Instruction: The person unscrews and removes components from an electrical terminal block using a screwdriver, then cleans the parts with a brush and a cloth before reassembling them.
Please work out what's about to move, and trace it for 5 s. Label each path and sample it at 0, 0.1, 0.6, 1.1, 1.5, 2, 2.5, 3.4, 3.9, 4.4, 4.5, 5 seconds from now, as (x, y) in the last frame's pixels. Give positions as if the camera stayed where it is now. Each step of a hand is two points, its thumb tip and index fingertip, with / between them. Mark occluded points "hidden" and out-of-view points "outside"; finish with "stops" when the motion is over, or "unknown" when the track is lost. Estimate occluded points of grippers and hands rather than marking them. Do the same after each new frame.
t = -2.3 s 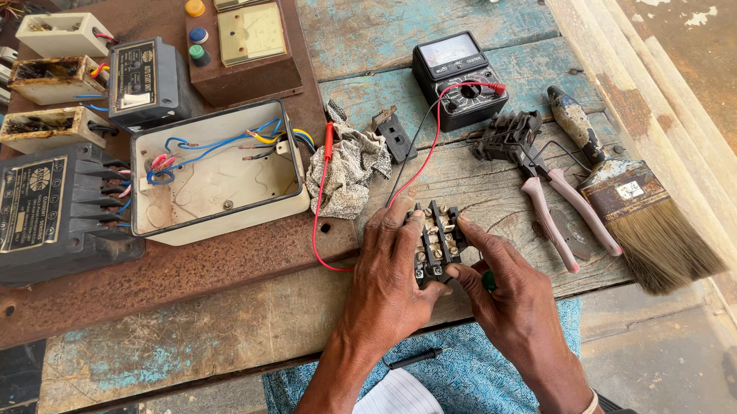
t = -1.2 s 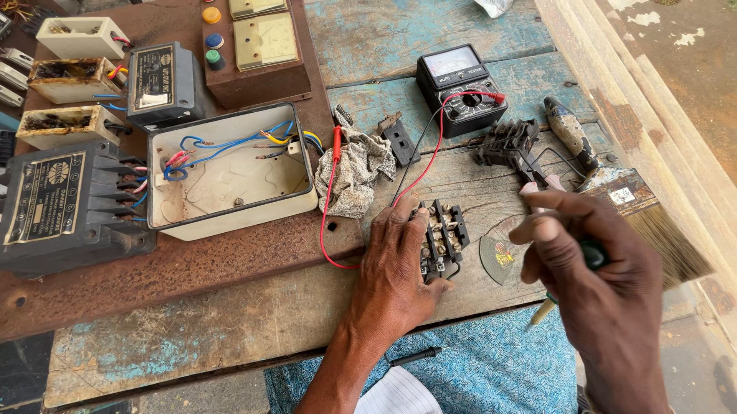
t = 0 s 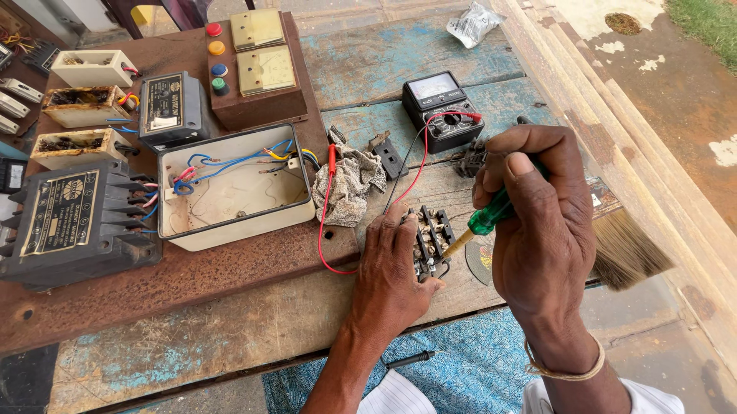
green-handled screwdriver: (478, 224) (476, 224) (479, 223) (467, 233) (470, 240) (478, 243) (477, 237) (473, 235) (470, 229) (458, 251) (464, 243) (459, 239)
right hand: (520, 162)/(500, 153) (517, 156)/(494, 152) (525, 154)/(504, 157) (471, 233)/(467, 167) (472, 247)/(484, 176) (465, 239)/(492, 181) (469, 234)/(496, 178) (459, 231)/(489, 176) (461, 216)/(489, 164) (495, 194)/(503, 237) (516, 168)/(509, 214) (466, 169)/(462, 186)

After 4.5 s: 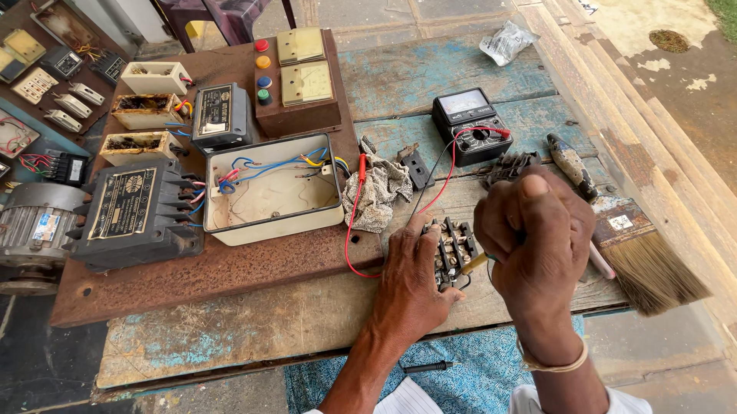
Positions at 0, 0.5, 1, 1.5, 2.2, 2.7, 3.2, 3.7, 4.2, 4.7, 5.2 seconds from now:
green-handled screwdriver: (484, 256) (484, 257) (478, 252) (471, 251) (469, 264) (488, 254) (482, 261) (471, 273) (460, 253) (439, 254) (427, 247)
right hand: (537, 189)/(529, 231) (488, 187)/(484, 202) (530, 169)/(510, 180) (527, 171)/(497, 186) (518, 202)/(482, 214) (549, 176)/(517, 192) (548, 185)/(512, 198) (492, 220)/(475, 236) (532, 168)/(507, 190) (506, 215)/(493, 251) (492, 173)/(486, 215)

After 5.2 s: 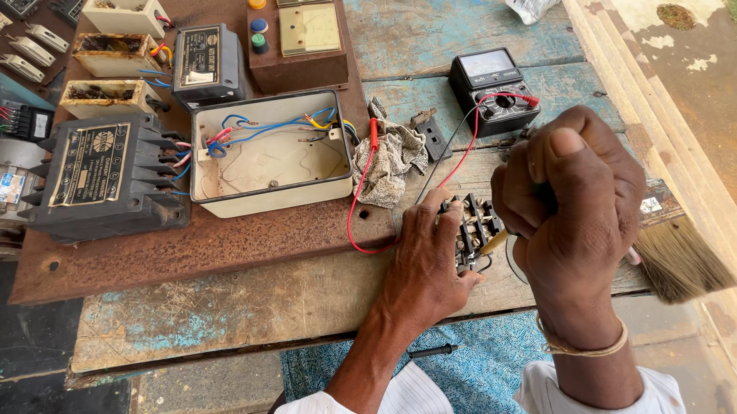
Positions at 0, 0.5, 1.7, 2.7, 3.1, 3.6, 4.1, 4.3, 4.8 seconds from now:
black electrical terminal block: (471, 232) (471, 232) (473, 232) (471, 228) (473, 227) (475, 253) (474, 256) (474, 261) (474, 275)
green-handled screwdriver: (504, 235) (618, 213) (542, 214) stops
left hand: (485, 279)/(460, 204) (483, 280)/(462, 204) (480, 269)/(455, 192) (483, 261)/(459, 199) (477, 261)/(458, 196) (477, 308)/(441, 227) (465, 299)/(475, 202) (482, 308)/(459, 204) (486, 319)/(436, 242)
right hand: (568, 139)/(547, 191) outside/(714, 121) (494, 266)/(508, 220) (502, 237)/(503, 217) (516, 240)/(510, 223) (506, 281)/(517, 250) (484, 304)/(528, 231) (478, 306)/(509, 234) (479, 329)/(514, 269)

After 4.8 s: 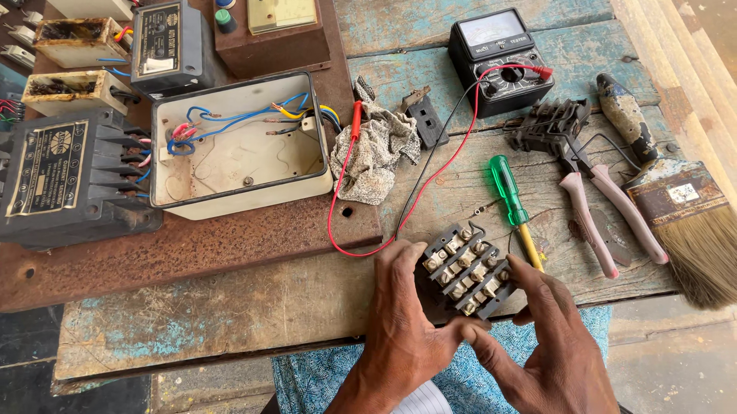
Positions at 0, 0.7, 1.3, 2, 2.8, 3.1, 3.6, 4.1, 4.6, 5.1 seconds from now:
black electrical terminal block: (465, 274) (441, 270) (424, 270) (426, 273) (442, 251) stops
small metal screw with washer: (480, 210) (480, 210) (475, 213) hidden hidden hidden hidden hidden hidden (550, 289)
left hand: (478, 321)/(420, 241) (459, 312)/(400, 238) (427, 316)/(385, 234) (429, 321)/(381, 237) (527, 274)/(525, 255) (530, 266)/(526, 255) (522, 276)/(541, 249) (527, 270)/(537, 263) (544, 284)/(550, 284) (535, 278)/(549, 272)
right hand: (471, 331)/(511, 263) (495, 254)/(487, 224) (477, 215)/(490, 211) (542, 200)/(536, 202) (537, 258)/(518, 254) (539, 255)/(519, 253) (538, 262)/(516, 259) (542, 271)/(520, 262) (556, 284)/(530, 280) (561, 292)/(540, 279)

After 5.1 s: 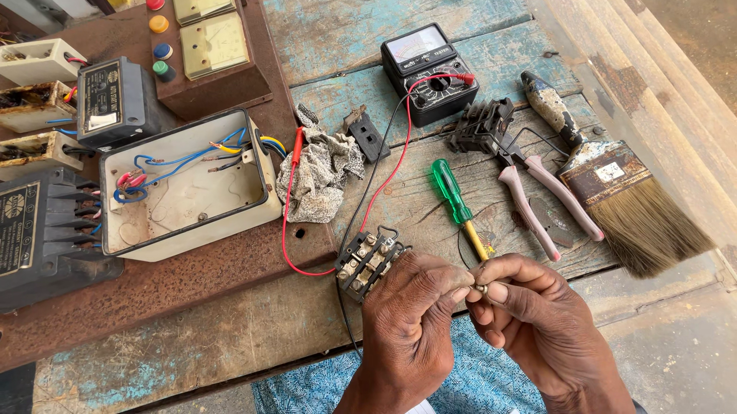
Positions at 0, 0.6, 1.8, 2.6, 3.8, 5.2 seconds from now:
black electrical terminal block: (372, 267) (372, 267) (372, 267) (371, 289) (379, 299) (401, 298)
small metal screw with washer: (480, 289) (482, 301) hidden (438, 294) hidden hidden
left hand: (458, 282)/(468, 275) (467, 290)/(467, 287) (446, 354)/(447, 329) (386, 333)/(337, 243) (381, 351)/(368, 250) (387, 350)/(395, 247)
right hand: (500, 288)/(482, 278) (500, 297)/(487, 290) (471, 340)/(458, 333) (452, 296)/(443, 294) (425, 307)/(418, 311) (426, 315)/(417, 313)

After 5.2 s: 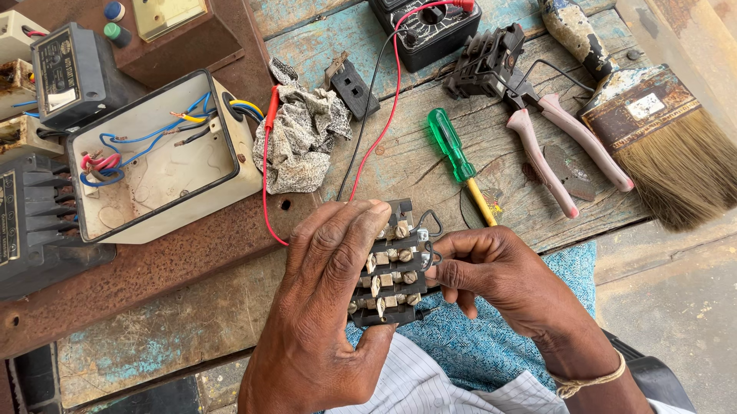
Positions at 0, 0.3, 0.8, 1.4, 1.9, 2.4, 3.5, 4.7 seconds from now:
black electrical terminal block: (389, 266) (388, 266) (388, 267) (387, 279) (388, 283) (384, 283) (369, 254) (351, 242)
left hand: (382, 319)/(379, 207) (383, 318)/(378, 209) (384, 321)/(377, 205) (388, 325)/(390, 211) (389, 332)/(393, 221) (386, 331)/(386, 220) (402, 326)/(401, 283) (351, 303)/(366, 281)
right hand: (432, 273)/(424, 271) (431, 273)/(428, 278) (429, 279)/(424, 286) (421, 299)/(418, 311) (419, 305)/(419, 320) (430, 299)/(425, 313) (396, 313)/(431, 196) (384, 310)/(392, 176)

